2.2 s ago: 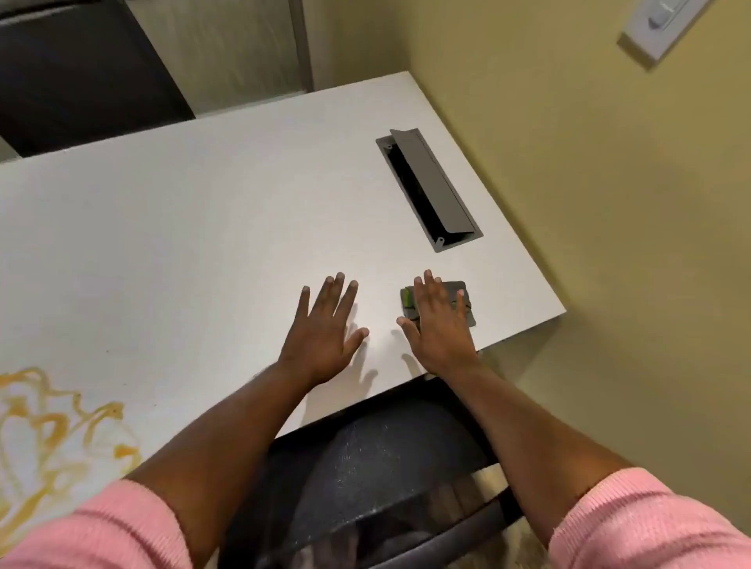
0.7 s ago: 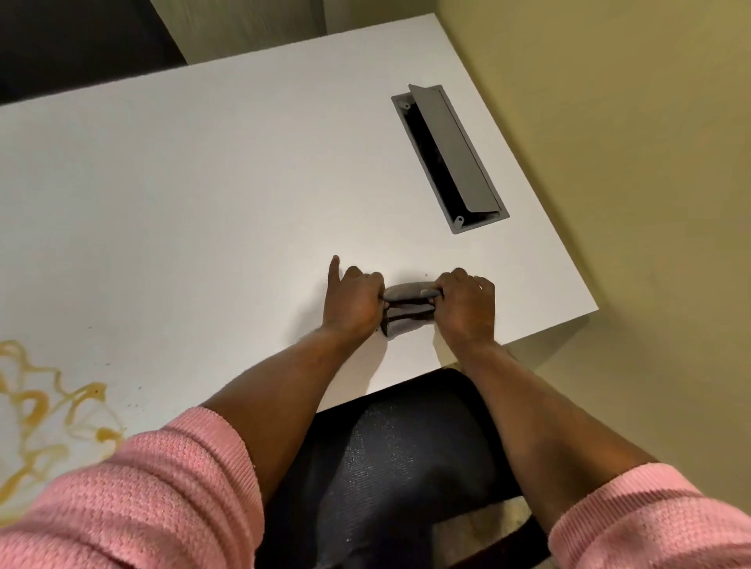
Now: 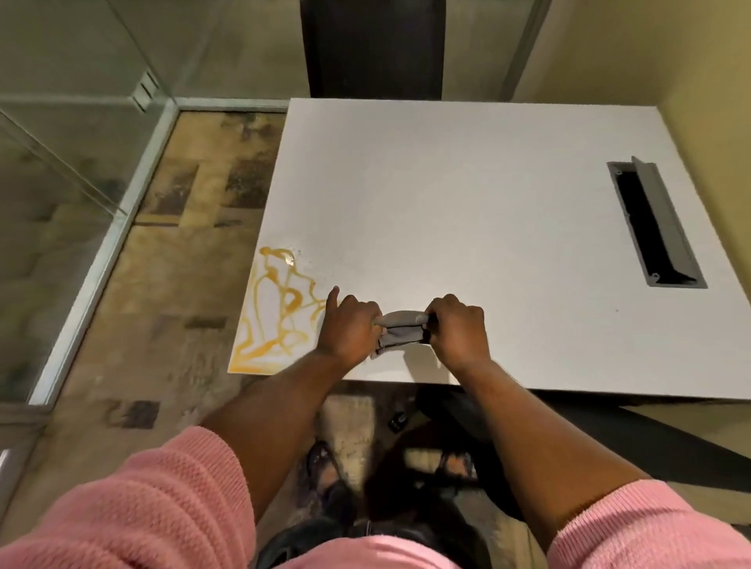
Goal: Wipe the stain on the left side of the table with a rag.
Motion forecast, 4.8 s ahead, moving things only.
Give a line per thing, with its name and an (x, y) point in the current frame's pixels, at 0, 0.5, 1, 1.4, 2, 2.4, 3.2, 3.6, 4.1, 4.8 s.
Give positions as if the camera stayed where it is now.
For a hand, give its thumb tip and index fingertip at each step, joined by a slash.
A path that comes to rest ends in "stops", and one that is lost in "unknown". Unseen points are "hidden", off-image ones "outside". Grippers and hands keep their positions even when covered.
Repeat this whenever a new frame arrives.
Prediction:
gray rag with green trim: (401, 330) (359, 356) (367, 345) (367, 347) (358, 335) (362, 359) (360, 365) (351, 318) (350, 308) (345, 307)
left hand: (379, 324)/(376, 321) (342, 349)/(336, 343) (373, 340)/(355, 309) (387, 326)/(354, 313) (378, 325)/(352, 305) (382, 352)/(354, 331) (382, 364)/(354, 339) (371, 307)/(348, 287) (371, 315)/(368, 291) (367, 308)/(352, 284)
right hand: (434, 330)/(432, 321) (390, 349)/(387, 342) (405, 326)/(397, 306) (399, 314)/(398, 292) stops

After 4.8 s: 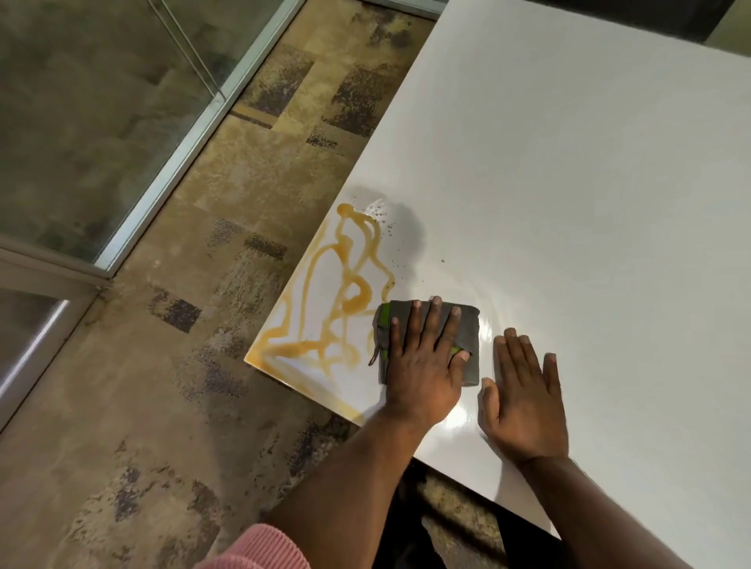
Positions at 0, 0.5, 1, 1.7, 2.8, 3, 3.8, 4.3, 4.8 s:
gray rag with green trim: (427, 343) (414, 301) (409, 307) (389, 260) (361, 247) (360, 233) (346, 223) (347, 221) (341, 232)
left hand: (457, 353)/(449, 308) (444, 305)/(426, 267) (430, 322)/(448, 284) (410, 258)/(395, 219) (384, 240)/(367, 207) (381, 221)/(365, 189) (350, 205)/(327, 185) (349, 204)/(327, 184) (344, 217)/(321, 202)
right hand: (492, 380)/(505, 339) (494, 382)/(505, 339) (487, 333)/(492, 298) (489, 314)/(498, 279) (456, 292)/(467, 257) (455, 292)/(466, 257) (457, 294)/(466, 258) (396, 251)/(403, 216) (381, 251)/(389, 218)

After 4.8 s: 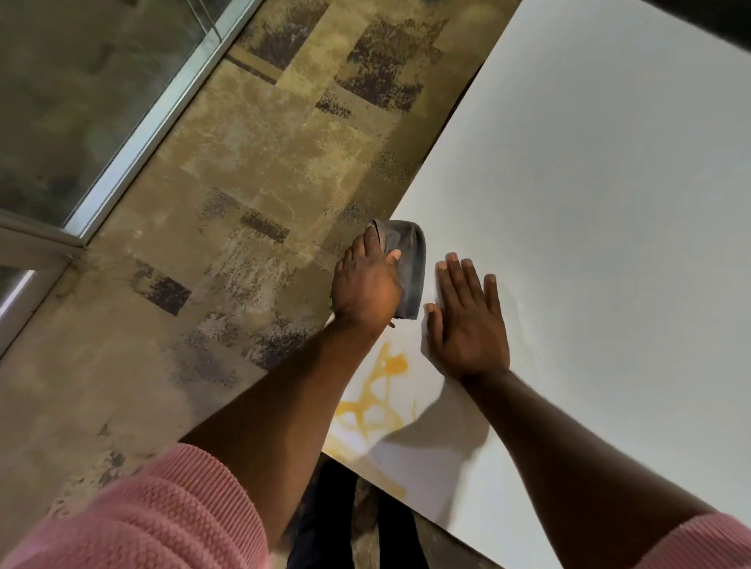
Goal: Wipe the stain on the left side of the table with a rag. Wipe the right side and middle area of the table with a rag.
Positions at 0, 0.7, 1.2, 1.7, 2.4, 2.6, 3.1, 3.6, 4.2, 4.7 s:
gray rag with green trim: (386, 269) (362, 302) (338, 341) (311, 396) (313, 416) (320, 421) (363, 374) (394, 395) (381, 414) (409, 422)
left hand: (392, 254)/(364, 229) (360, 287)/(344, 274) (336, 317)/(328, 310) (301, 379)/(288, 371) (305, 415)/(271, 403) (327, 413)/(291, 390) (389, 374)/(371, 330) (412, 414)/(428, 368) (360, 347)/(364, 300) (390, 332)/(408, 295)
right hand: (436, 305)/(447, 263) (437, 306)/(449, 264) (448, 368)/(457, 324) (445, 369)/(457, 323) (444, 370)/(459, 323) (444, 368)/(459, 324) (449, 366)/(457, 324) (459, 374)/(459, 325) (387, 389)/(407, 343) (383, 411)/(429, 380)

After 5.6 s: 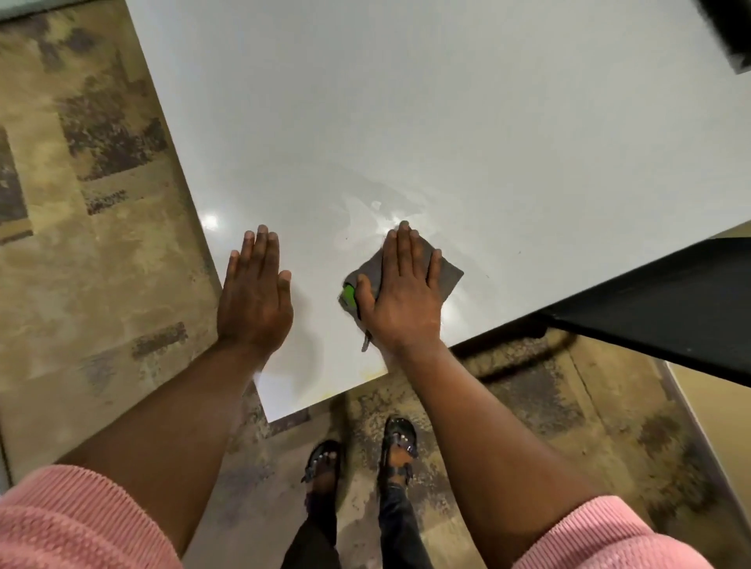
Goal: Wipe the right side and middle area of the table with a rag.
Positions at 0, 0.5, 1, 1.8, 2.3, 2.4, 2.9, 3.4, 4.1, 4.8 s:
gray rag with green trim: (400, 285) (386, 272) (487, 287) (348, 257) (494, 269) (508, 280) (435, 327) (330, 368) (356, 361) (292, 391)
right hand: (367, 275)/(400, 235) (343, 259)/(385, 218) (459, 251)/(511, 236) (307, 246)/(346, 208) (470, 233)/(518, 220) (484, 240)/(534, 229) (402, 296)/(460, 286) (293, 346)/(347, 328) (330, 336)/(389, 336) (273, 368)/(325, 365)

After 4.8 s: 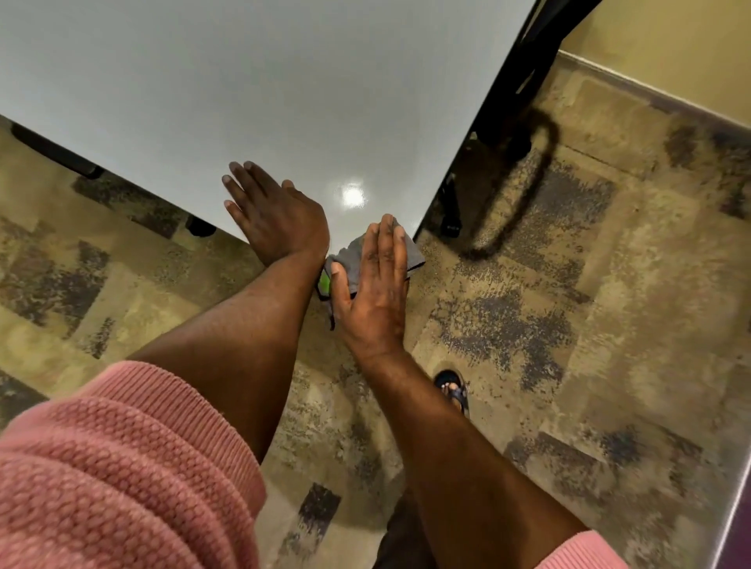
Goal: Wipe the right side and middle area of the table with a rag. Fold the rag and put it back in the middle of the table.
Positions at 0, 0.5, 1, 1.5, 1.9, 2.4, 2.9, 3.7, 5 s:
gray rag with green trim: (372, 267) (405, 193) (371, 210) (354, 223) (345, 236) (366, 294) (385, 250) (401, 254) outside
left hand: (282, 186)/(242, 166) (281, 187)/(243, 168) (274, 181)/(244, 169) (334, 215)/(299, 202) (366, 195)/(310, 207) (368, 277)/(364, 314) (391, 217)/(344, 235) (385, 286)/(366, 294) unknown
right hand: (341, 261)/(381, 224) (374, 174)/(406, 137) (331, 219)/(345, 168) (347, 211)/(309, 185) (333, 164)/(298, 154) (338, 176)/(303, 156) (335, 170)/(300, 166) (401, 228)/(363, 225) unknown

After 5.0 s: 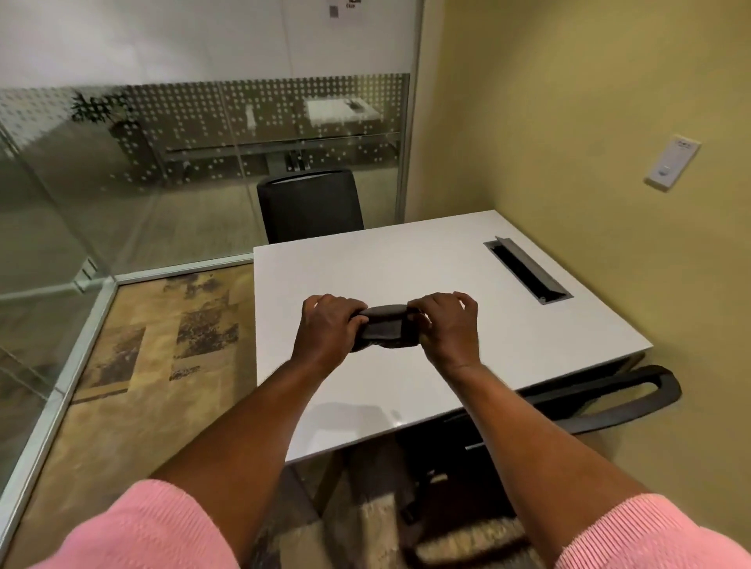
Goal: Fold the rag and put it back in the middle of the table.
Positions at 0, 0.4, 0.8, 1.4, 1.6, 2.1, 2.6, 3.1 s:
gray rag with green trim: (386, 326) (463, 323) (529, 318) (559, 333) (553, 330) (544, 333) (552, 333) (562, 331)
left hand: (359, 312)/(365, 313) (444, 302)/(445, 304) (512, 300)/(512, 304) (540, 322)/(539, 328) (535, 316)/(534, 321) (542, 341)/(530, 325) (560, 343)/(538, 329) (566, 338)/(544, 323)
right hand: (425, 334)/(412, 312) (496, 319)/(491, 311) (553, 321)/(551, 316) (583, 328)/(574, 327) (571, 323)/(567, 323) (546, 341)/(543, 324) (563, 343)/(553, 320) (566, 337)/(562, 312)

